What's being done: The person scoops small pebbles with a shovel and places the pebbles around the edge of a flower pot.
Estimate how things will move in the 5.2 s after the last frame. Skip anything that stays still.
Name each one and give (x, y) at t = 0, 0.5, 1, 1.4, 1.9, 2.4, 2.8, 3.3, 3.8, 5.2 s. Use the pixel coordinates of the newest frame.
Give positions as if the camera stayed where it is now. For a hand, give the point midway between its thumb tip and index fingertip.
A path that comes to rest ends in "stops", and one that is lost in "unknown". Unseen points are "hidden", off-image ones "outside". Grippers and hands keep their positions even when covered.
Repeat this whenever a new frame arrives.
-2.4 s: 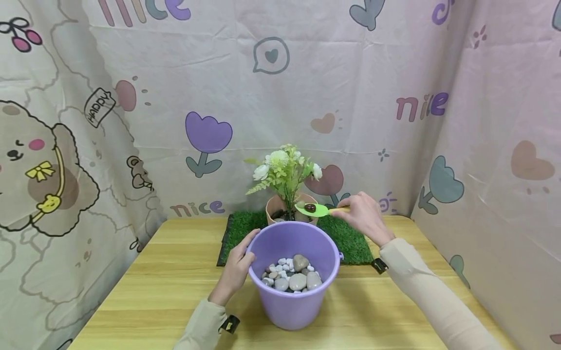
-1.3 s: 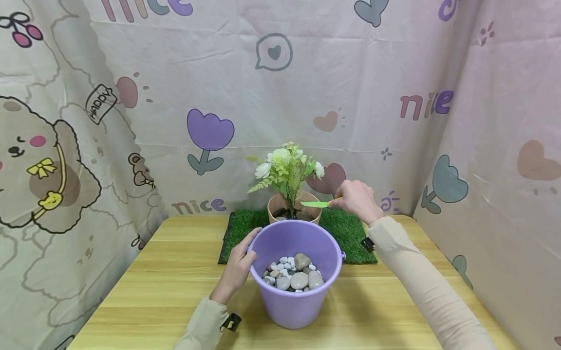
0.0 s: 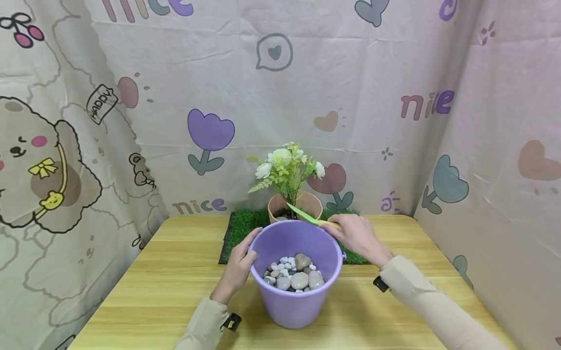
green trowel with yellow handle: (313, 220) (311, 229) (308, 237) (309, 250) (316, 268) (315, 266) (313, 258) (309, 251) (309, 249) (305, 242)
tan angular pebble: (302, 262) (302, 262) (302, 262) (302, 262) (302, 262) (301, 260) (294, 255) (288, 244) (287, 244) (281, 232)
right hand: (321, 230) (319, 239) (319, 250) (318, 258) (326, 263) (321, 264) (319, 262) (313, 253) (316, 256) (312, 249)

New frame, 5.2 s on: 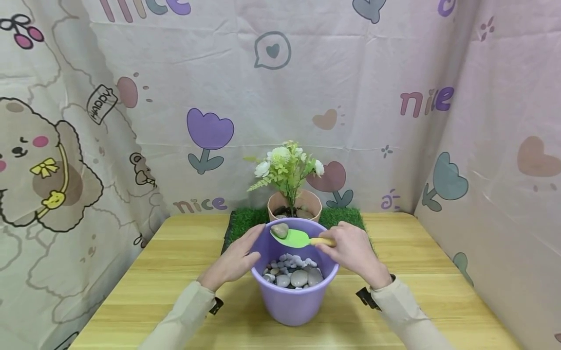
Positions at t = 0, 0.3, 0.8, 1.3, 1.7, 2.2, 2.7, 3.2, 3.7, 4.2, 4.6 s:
green trowel with yellow handle: (303, 240) (303, 239) (303, 240) (305, 240) (309, 232) (315, 217) (313, 208) (311, 210) (316, 205) (314, 209) (314, 219)
tan angular pebble: (280, 230) (280, 229) (288, 229) (289, 230) (293, 227) (301, 209) (300, 202) hidden hidden hidden hidden
right hand: (311, 247) (314, 244) (312, 246) (315, 245) (320, 238) (326, 221) (322, 212) (320, 213) (325, 210) (326, 217) (325, 228)

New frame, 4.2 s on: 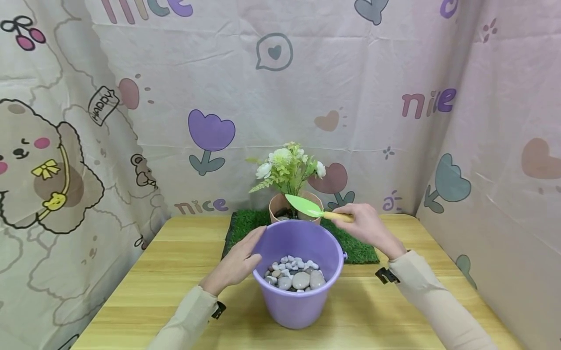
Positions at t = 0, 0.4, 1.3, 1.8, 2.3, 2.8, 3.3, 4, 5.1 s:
green trowel with yellow handle: (316, 211) (316, 221) (317, 264) (324, 278) (317, 262) (317, 275) (317, 265) (314, 262) (312, 258)
flat round gray pebble: (301, 280) (301, 280) (301, 280) (301, 280) (300, 275) (300, 273) (301, 261) (302, 259) (296, 254)
right hand: (328, 219) (328, 230) (325, 260) (330, 269) (325, 259) (326, 268) (323, 266) (319, 262) (318, 260)

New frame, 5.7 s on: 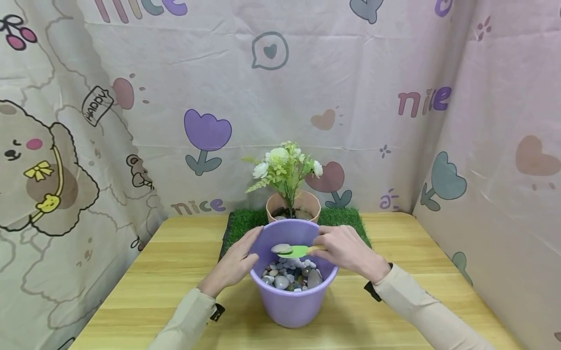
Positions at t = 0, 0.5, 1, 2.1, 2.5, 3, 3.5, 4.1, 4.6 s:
green trowel with yellow handle: (303, 251) (299, 246) (302, 246) (300, 245) (299, 245) (299, 242) (304, 234) (313, 217) (312, 219)
flat round gray pebble: (281, 249) (275, 243) (278, 243) (275, 243) (275, 242) (274, 236) (283, 229) (295, 211) (305, 210)
right hand: (308, 257) (307, 251) (308, 250) (307, 250) (307, 251) (309, 248) (315, 238) (320, 221) (319, 222)

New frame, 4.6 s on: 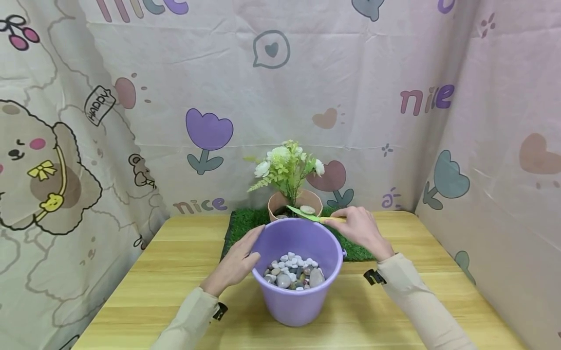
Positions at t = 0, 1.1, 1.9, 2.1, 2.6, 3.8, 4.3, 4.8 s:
green trowel with yellow handle: (314, 218) (316, 219) (315, 245) (317, 257) (318, 272) (314, 263) (314, 263) (314, 250)
oblong gray pebble: (316, 277) (316, 277) (316, 277) (316, 277) hidden (304, 258) stops
right hand: (321, 221) (322, 226) (321, 247) (320, 255) (320, 264) (316, 263) (316, 264) (316, 253)

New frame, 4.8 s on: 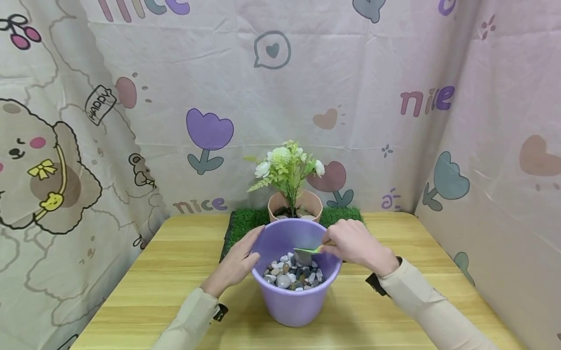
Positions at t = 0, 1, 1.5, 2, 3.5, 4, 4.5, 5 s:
green trowel with yellow handle: (314, 251) (312, 255) (306, 248) (306, 244) (305, 240) (313, 227) (311, 211) (308, 211)
oblong gray pebble: (303, 257) (298, 249) (285, 241) (284, 235) (282, 232) (289, 218) (291, 202) (289, 208)
right hand: (316, 253) (313, 259) (313, 254) (314, 248) (318, 246) (327, 233) (323, 218) (318, 215)

